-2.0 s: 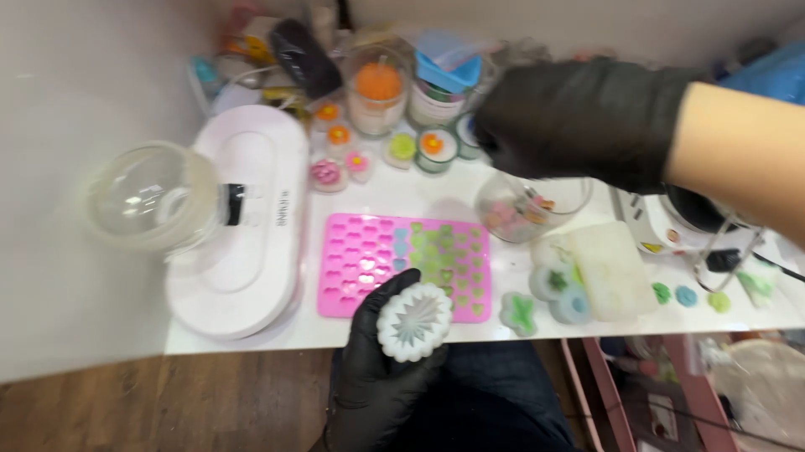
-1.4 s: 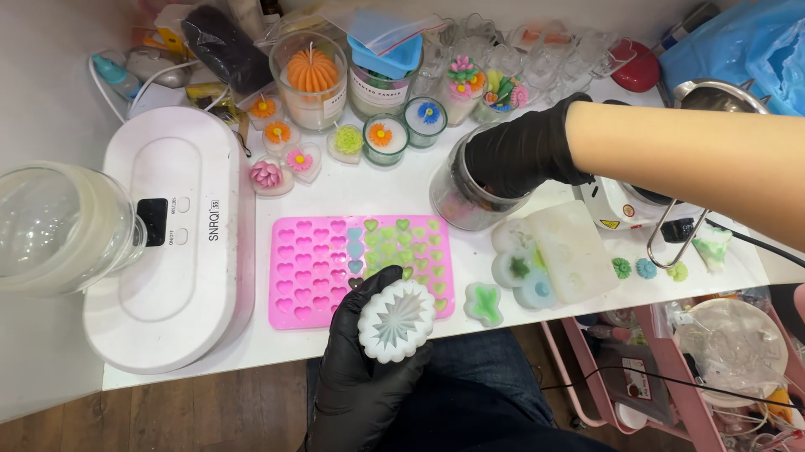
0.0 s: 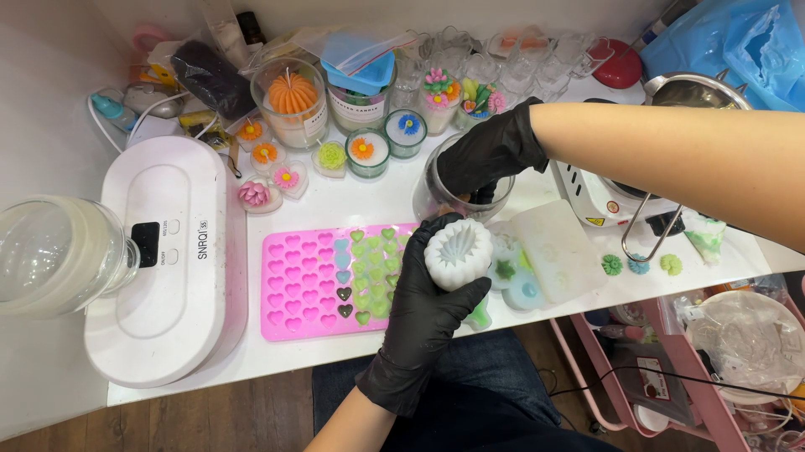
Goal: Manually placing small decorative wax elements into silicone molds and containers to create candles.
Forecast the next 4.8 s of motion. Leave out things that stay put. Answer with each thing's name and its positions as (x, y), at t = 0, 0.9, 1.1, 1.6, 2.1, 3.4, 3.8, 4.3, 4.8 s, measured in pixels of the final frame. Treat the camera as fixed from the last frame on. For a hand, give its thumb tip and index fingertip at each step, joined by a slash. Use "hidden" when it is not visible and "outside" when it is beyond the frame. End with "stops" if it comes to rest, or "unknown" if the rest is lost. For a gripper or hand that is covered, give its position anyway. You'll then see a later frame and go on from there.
white fluted silicone mold: (458, 252) (455, 249) (455, 249) (455, 249) (415, 222) (461, 187) (465, 192) (470, 194) (471, 196)
bunch of small colored wax pieces: (455, 203) (470, 205) (471, 200) (471, 197) (483, 168) (498, 137) (499, 129) (512, 138) (502, 130)
left hand: (487, 287)/(446, 220) (485, 281)/(448, 220) (485, 281)/(448, 218) (484, 282)/(441, 217) (447, 253)/(401, 181) (501, 209)/(442, 135) (503, 213)/(449, 124) (506, 220)/(458, 138) (518, 224)/(453, 144)
right hand: (462, 202)/(444, 209) (476, 201)/(456, 206) (469, 199)/(456, 201) (452, 216)/(467, 214) (481, 182)/(479, 186) (477, 177)/(451, 149) (481, 160)/(454, 146) (488, 181)/(468, 161) (465, 172)/(461, 148)

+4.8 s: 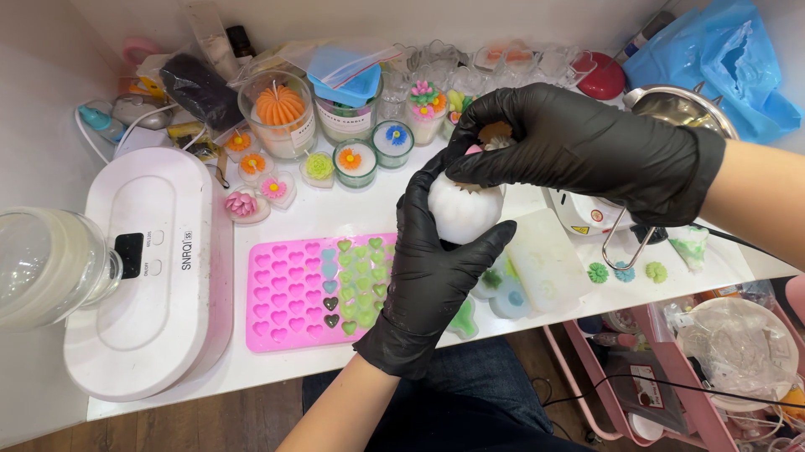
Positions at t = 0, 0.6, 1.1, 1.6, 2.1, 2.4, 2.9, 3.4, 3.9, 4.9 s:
white fluted silicone mold: (465, 205) (473, 210) (464, 212) (475, 247) (474, 252) (475, 254) (482, 262) (487, 267) (473, 261) (460, 264)
bunch of small colored wax pieces: (485, 143) (490, 166) (476, 188) (486, 219) (483, 226) (478, 230) (473, 245) (483, 251) (480, 240) (465, 257)
left hand: (511, 231)/(447, 155) (510, 241)/(454, 160) (499, 242)/(445, 165) (448, 219)/(464, 195) (438, 221)/(453, 200) (443, 227)/(453, 208) (442, 233)/(461, 214) (450, 241)/(464, 226) (452, 260)/(459, 224) (493, 304)/(453, 219)
right hand: (459, 181)/(455, 158) (491, 197)/(462, 155) (500, 201)/(457, 166) (514, 227)/(477, 189) (523, 242)/(481, 207) (516, 241)/(475, 204) (497, 237)/(464, 214) (479, 240)/(468, 225) (523, 210)/(485, 198) (508, 251)/(473, 226)

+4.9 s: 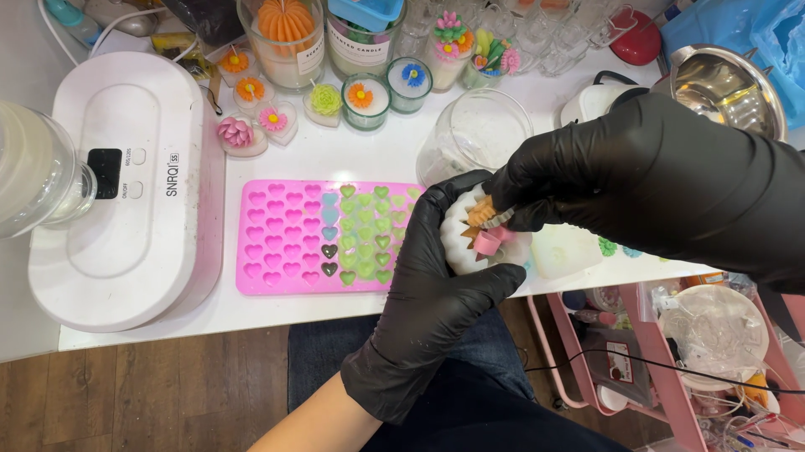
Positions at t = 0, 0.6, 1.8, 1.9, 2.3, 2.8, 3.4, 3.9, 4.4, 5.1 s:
white fluted silicone mold: (484, 234) (488, 239) (487, 249) (484, 248) (490, 251) (486, 252) (497, 270) (489, 271) (483, 272) (489, 294)
bunch of small colored wax pieces: (489, 226) (497, 233) (492, 238) (489, 237) (491, 247) (493, 240) (496, 258) (499, 240) (481, 253) (478, 261)
left hand: (516, 280)/(481, 182) (516, 285)/(487, 184) (529, 298)/(482, 195) (519, 292)/(478, 192) (546, 312)/(493, 199) (433, 205)/(481, 188) (466, 251)/(499, 203) (458, 244)/(487, 215) (441, 241)/(465, 218) (454, 246)/(481, 216)
right hand: (538, 224)/(504, 192) (542, 221)/(516, 189) (542, 255)/(511, 191) (543, 256)/(510, 188) (556, 254)/(520, 219) (560, 230)/(545, 192) (534, 281)/(497, 246) (550, 232)/(535, 210) (535, 278)/(502, 239) (535, 279)/(481, 264)

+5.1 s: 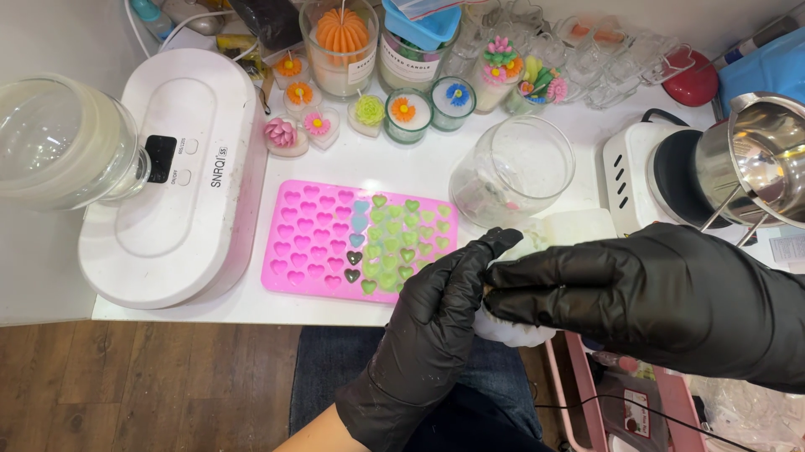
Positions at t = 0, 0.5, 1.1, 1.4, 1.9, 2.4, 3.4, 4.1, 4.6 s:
white fluted silicone mold: (513, 320) (509, 309) (513, 311) (512, 310) (504, 306) (498, 301) (489, 284) (485, 281) (491, 286)
bunch of small colored wax pieces: (506, 286) (504, 291) (506, 291) (508, 298) (495, 299) (489, 295) (493, 278) (491, 274) (497, 278)
left hand: (482, 267)/(512, 240) (467, 270)/(487, 251) (477, 273)/(496, 248) (469, 281)/(488, 248) (487, 317)/(504, 237) (469, 322)/(501, 240) (482, 268)/(507, 225) (478, 272)/(500, 230) (500, 292)/(512, 239)
right hand: (562, 310)/(507, 289) (558, 305)/(504, 269) (552, 308)/(502, 270) (555, 298)/(505, 271) (547, 320)/(502, 283) (576, 309)/(490, 294) (575, 347)/(532, 311) (565, 340)/(526, 309) (556, 343)/(524, 316)

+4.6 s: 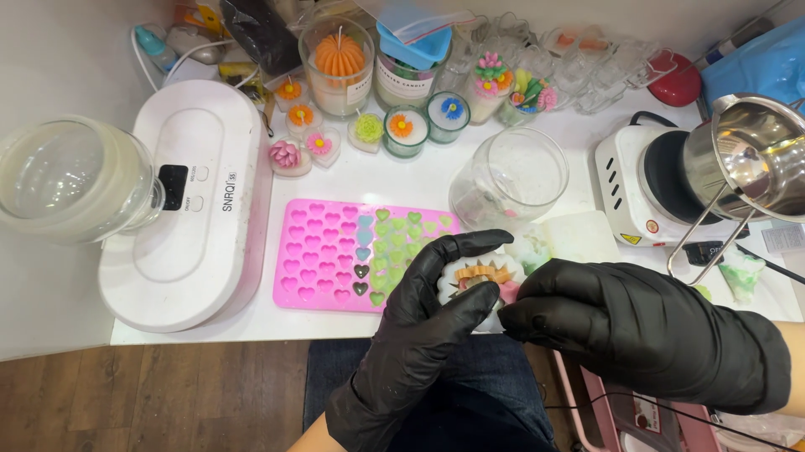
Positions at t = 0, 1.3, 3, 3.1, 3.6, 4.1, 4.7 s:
white fluted silicone mold: (481, 288) (477, 311) (472, 295) (470, 293) (480, 303) (483, 305) (474, 301)
bunch of small colored wax pieces: (487, 280) (469, 313) (466, 295) (464, 293) (473, 307) (477, 312) (490, 282)
left hand: (490, 294)/(499, 241) (510, 369)/(509, 273) (498, 328)/(485, 251) (496, 323)/(482, 250) (515, 335)/(499, 225) (520, 335)/(477, 219) (518, 334)/(489, 228)
right hand: (550, 340)/(516, 316) (562, 353)/(525, 322) (698, 305)/(664, 296) (590, 275)/(555, 268) (491, 320)/(465, 278) (508, 322)/(468, 286) (505, 304)/(479, 274)

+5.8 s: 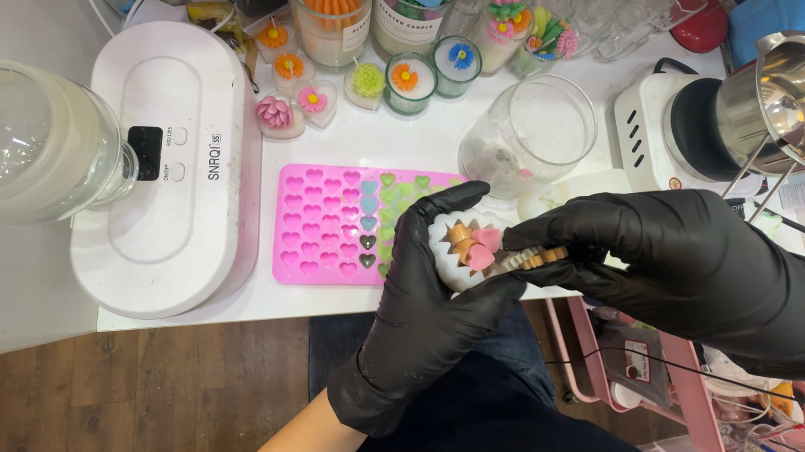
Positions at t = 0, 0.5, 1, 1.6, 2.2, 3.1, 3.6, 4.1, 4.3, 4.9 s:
white fluted silicone mold: (470, 249) (468, 248) (471, 251) (470, 253) (468, 250) (475, 256) (480, 261) (510, 280) (518, 289) (524, 315)
bunch of small colored wax pieces: (493, 252) (486, 253) (475, 253) (488, 258) (486, 252) (487, 255) (488, 267) (520, 288) (523, 292) (530, 320)
left hand: (515, 290)/(472, 192) (498, 293)/(464, 190) (491, 299)/(471, 196) (498, 286)/(475, 198) (492, 267)/(474, 199) (499, 271)/(480, 193) (533, 316)/(498, 203) (560, 337)/(515, 220) (491, 255)/(505, 228) (515, 281)/(501, 257)
right hand: (571, 285)/(544, 231) (555, 295)/(506, 238) (530, 276)/(520, 268) (575, 292)/(525, 250) (564, 298)/(544, 244) (550, 278)/(515, 260) (552, 286)/(538, 247) (565, 273)/(529, 221) (561, 278)/(526, 239) (565, 287)/(540, 256)

